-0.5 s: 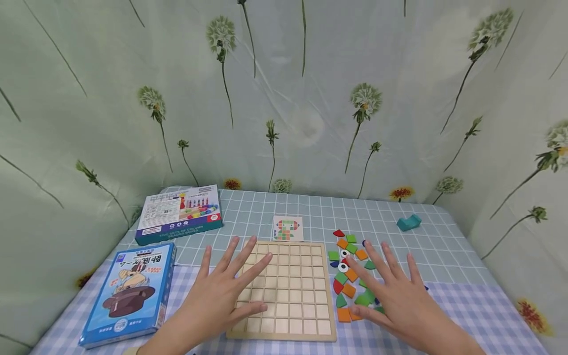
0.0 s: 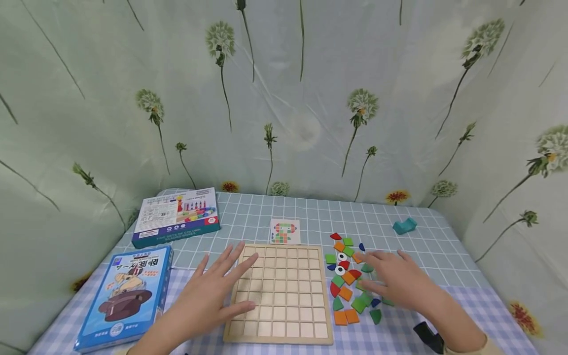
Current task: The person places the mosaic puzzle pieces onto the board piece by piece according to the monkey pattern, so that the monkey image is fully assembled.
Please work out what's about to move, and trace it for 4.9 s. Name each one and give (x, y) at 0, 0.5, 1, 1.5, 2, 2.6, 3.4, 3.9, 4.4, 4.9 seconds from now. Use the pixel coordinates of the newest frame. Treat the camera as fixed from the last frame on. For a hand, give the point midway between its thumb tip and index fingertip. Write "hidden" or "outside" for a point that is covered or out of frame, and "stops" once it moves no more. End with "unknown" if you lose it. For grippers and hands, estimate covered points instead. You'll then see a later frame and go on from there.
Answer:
red quarter-circle tile: (335, 236) (335, 236) (335, 236) (333, 233) (332, 234) (333, 234) (332, 231) (326, 234) (313, 245) (303, 256)
left hand: (252, 280) (237, 289) (241, 307) stops
right hand: (354, 274) (340, 253) (337, 240) (331, 236) (332, 237) (331, 234) (330, 236) (322, 239) (309, 251) (300, 262)

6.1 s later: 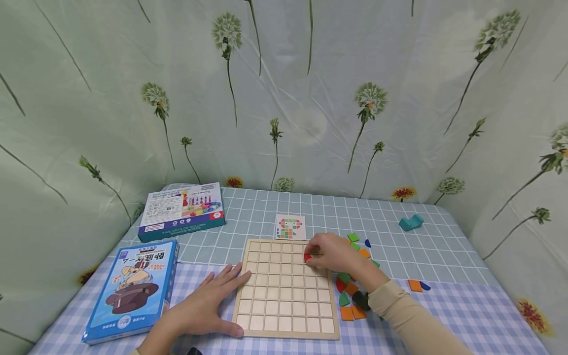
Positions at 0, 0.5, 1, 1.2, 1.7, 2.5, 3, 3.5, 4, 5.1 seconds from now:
green square tile: (352, 237) (352, 237) (352, 237) (352, 237) (352, 237) (352, 237) (353, 237) (353, 237) (345, 233) (306, 250)
right hand: (305, 262) (305, 261) (306, 257) (318, 244) (347, 234) (356, 238) (352, 239) (350, 239) (341, 236) (302, 253)

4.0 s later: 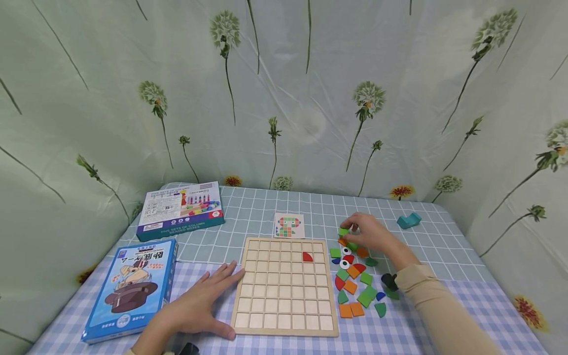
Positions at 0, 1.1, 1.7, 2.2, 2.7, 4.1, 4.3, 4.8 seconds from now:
green square tile: (343, 232) (305, 248) (299, 255) stops
right hand: (340, 235) (301, 252) (295, 259) (293, 260) (292, 260) (341, 238) (346, 242) (349, 248)

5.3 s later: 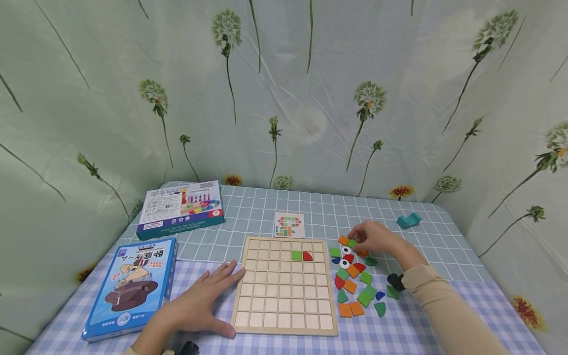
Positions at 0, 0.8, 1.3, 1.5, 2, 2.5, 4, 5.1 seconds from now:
green square tile: (351, 243) (351, 238) (342, 236) (337, 237) (322, 239) (306, 244) (286, 255) (285, 255)
right hand: (350, 247) (349, 242) (339, 240) (335, 240) (319, 242) (303, 248) (283, 257) (331, 252)

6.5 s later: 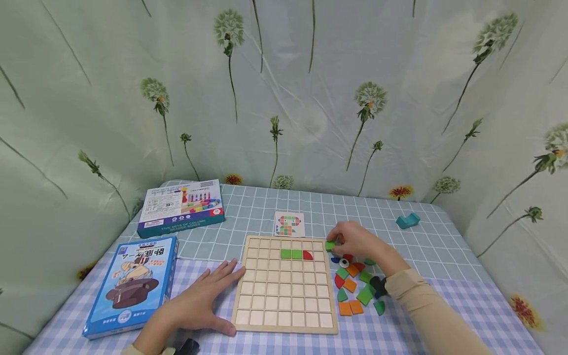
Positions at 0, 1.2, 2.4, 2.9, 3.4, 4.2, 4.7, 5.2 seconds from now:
green square tile: (330, 246) (279, 251) (275, 253) stops
right hand: (327, 248) (276, 253) (271, 257) (295, 252) (330, 254) (346, 262) (346, 261) (346, 256)

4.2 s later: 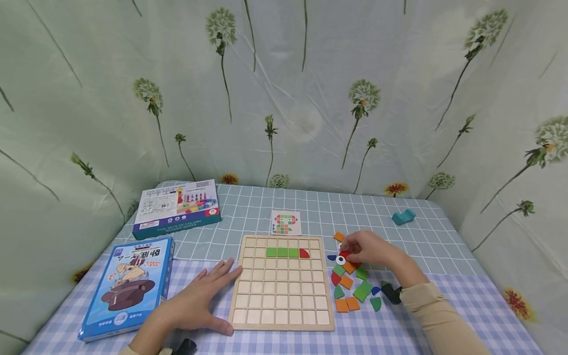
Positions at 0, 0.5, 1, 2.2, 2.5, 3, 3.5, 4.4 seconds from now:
red quarter-circle tile: (345, 254) (345, 253) (343, 248) (292, 239) (277, 245) (262, 251) stops
right hand: (342, 259) (342, 258) (342, 253) (290, 244) (276, 247) (259, 254) (256, 256) (269, 249)

